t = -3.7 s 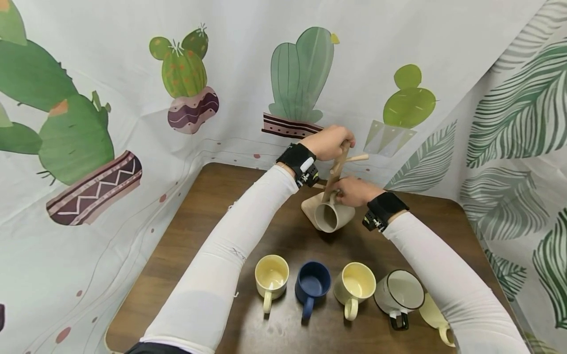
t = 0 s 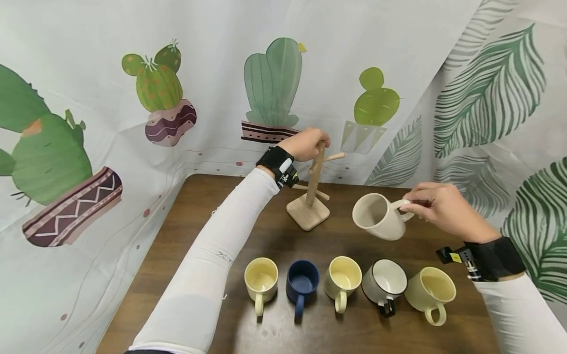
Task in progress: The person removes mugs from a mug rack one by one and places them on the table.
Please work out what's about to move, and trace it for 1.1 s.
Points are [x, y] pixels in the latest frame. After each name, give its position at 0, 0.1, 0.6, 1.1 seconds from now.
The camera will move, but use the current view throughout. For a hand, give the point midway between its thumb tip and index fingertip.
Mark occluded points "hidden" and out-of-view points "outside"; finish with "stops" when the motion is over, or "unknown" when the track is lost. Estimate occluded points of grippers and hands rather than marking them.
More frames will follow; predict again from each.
beige ceramic mug: [379, 216] [385, 216] [422, 220] [476, 237]
right hand: [397, 207] [406, 208] [453, 222] [507, 250]

